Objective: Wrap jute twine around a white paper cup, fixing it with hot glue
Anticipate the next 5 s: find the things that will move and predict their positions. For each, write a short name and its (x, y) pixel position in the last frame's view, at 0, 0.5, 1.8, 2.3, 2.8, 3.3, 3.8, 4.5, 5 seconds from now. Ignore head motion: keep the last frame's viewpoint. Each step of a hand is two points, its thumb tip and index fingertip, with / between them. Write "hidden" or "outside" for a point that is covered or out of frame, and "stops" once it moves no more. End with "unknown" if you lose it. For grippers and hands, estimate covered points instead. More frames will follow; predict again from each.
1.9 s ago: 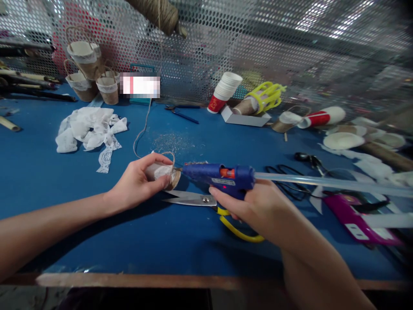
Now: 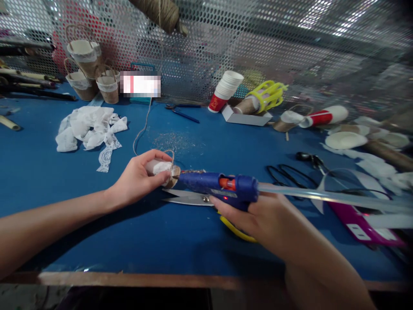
blue hot glue gun: (221, 185) (223, 178) (219, 172) (221, 173) (220, 179) (220, 186) (230, 143) (202, 140) (211, 142)
strand of jute twine: (137, 139) (137, 139) (137, 139) (137, 139) (137, 139) (137, 139) (137, 139) (137, 139) (148, 130)
right hand: (220, 194)/(217, 203) (225, 188)/(212, 192) (208, 184)/(226, 199) (214, 182)/(211, 187) unknown

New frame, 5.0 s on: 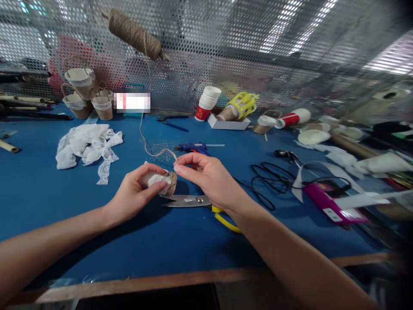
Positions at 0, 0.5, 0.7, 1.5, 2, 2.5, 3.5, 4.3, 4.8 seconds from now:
strand of jute twine: (144, 143) (146, 145) (145, 145) (148, 144) stops
left hand: (167, 182)/(165, 177) (169, 185)/(168, 180) (169, 186)/(169, 181) (167, 196)/(170, 189) (166, 200)/(172, 195) (165, 187)/(170, 176) (169, 188)/(172, 171) (167, 187)/(170, 183) (168, 188)/(170, 175)
right hand: (174, 167)/(176, 168) (177, 167)/(179, 169) (177, 167)/(178, 170) (177, 170)/(178, 173) (176, 170)/(178, 176) (176, 172)/(178, 179) (178, 170)/(182, 177) stops

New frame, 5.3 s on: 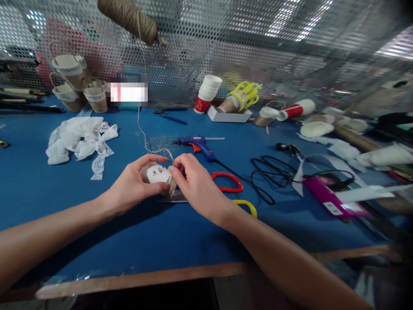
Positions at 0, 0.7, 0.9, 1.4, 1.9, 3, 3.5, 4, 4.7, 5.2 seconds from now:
blue hot glue gun: (196, 144) (196, 144) (196, 144) (197, 139) (213, 148) (207, 171) (206, 177) (207, 172) (208, 172) (207, 168)
strand of jute twine: (145, 138) (135, 138) stops
left hand: (171, 185)/(167, 163) (170, 190)/(167, 168) (169, 189)/(168, 173) (166, 185)/(166, 159) (162, 179)/(161, 156) (162, 178)/(161, 158) (163, 178)/(161, 157) (161, 180)/(162, 157) (160, 181)/(163, 159) (161, 183)/(164, 161)
right hand: (172, 167)/(177, 173) (170, 167)/(165, 164) (196, 142)/(193, 142) (203, 151)/(204, 144) (205, 168)/(202, 164) (203, 182)/(201, 186) (203, 187)/(202, 193) (206, 179)/(202, 183) (207, 180)/(203, 183) (207, 178)/(201, 181)

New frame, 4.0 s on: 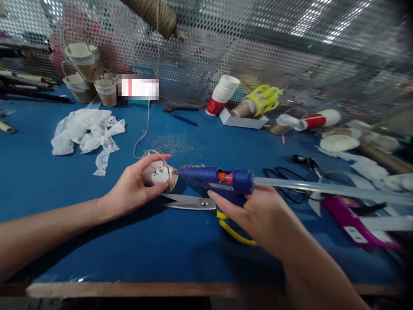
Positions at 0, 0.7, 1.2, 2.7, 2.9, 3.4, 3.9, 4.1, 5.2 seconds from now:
blue hot glue gun: (219, 181) (221, 181) (219, 177) (217, 172) (221, 177) (219, 185) (217, 173) stops
right hand: (217, 188)/(210, 192) (218, 190)/(212, 192) (218, 187)/(209, 189) (211, 185)/(221, 197) (214, 187)/(213, 189) (215, 195)/(221, 207) (211, 184)/(214, 191) (208, 184)/(213, 191) (206, 184)/(216, 194)

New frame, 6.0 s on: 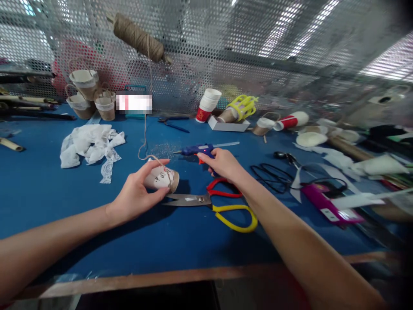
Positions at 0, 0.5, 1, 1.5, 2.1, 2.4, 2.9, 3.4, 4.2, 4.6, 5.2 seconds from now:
white paper cup partly wrapped in twine: (161, 178) (157, 179) (165, 181) (169, 185) (171, 186) (170, 185) (166, 186) (167, 185) (165, 182) (164, 185) (163, 182)
strand of jute twine: (145, 143) (143, 142) (147, 141) (154, 141) (160, 142) (160, 139) (157, 139) (157, 140) (153, 143) stops
left hand: (165, 187)/(167, 164) (166, 188)/(168, 164) (172, 193)/(171, 166) (172, 198)/(175, 171) (169, 203)/(181, 184) (171, 203)/(175, 169) (172, 189)/(174, 171) (174, 191)/(175, 173) (173, 192)/(172, 163) (169, 195)/(176, 178) (167, 190)/(170, 178)
right hand: (198, 153)/(206, 163) (163, 176)/(168, 175) (177, 167)/(184, 172) (180, 170)/(183, 175) (180, 171)/(188, 174) (180, 171)/(186, 175) (178, 173)/(183, 180) (178, 174)/(182, 179) (191, 159)/(188, 162) (178, 174)/(168, 177) (203, 166)/(204, 165)

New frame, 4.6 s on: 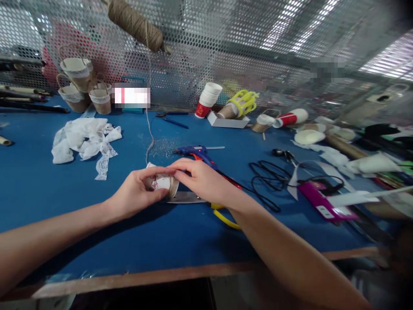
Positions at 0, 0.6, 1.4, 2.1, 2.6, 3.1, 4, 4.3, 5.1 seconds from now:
white paper cup partly wrapped in twine: (161, 183) (161, 179) (157, 174) (158, 173) stops
blue hot glue gun: (195, 152) (195, 153) (215, 163) (210, 177) (209, 177) (209, 178) (212, 176) stops
left hand: (167, 192)/(175, 175) (165, 187)/(168, 175) (162, 179)/(164, 169) (163, 176)/(164, 167) (163, 176)/(164, 167) (163, 177)/(164, 167) (163, 179)/(165, 167) stops
right hand: (176, 171)/(166, 174) (202, 162)/(203, 162) (202, 178)/(205, 183) (205, 186)/(200, 193) (209, 181)/(202, 193) (206, 183)/(204, 195) (211, 184)/(208, 196) (216, 182)/(202, 184) (221, 185)/(203, 187)

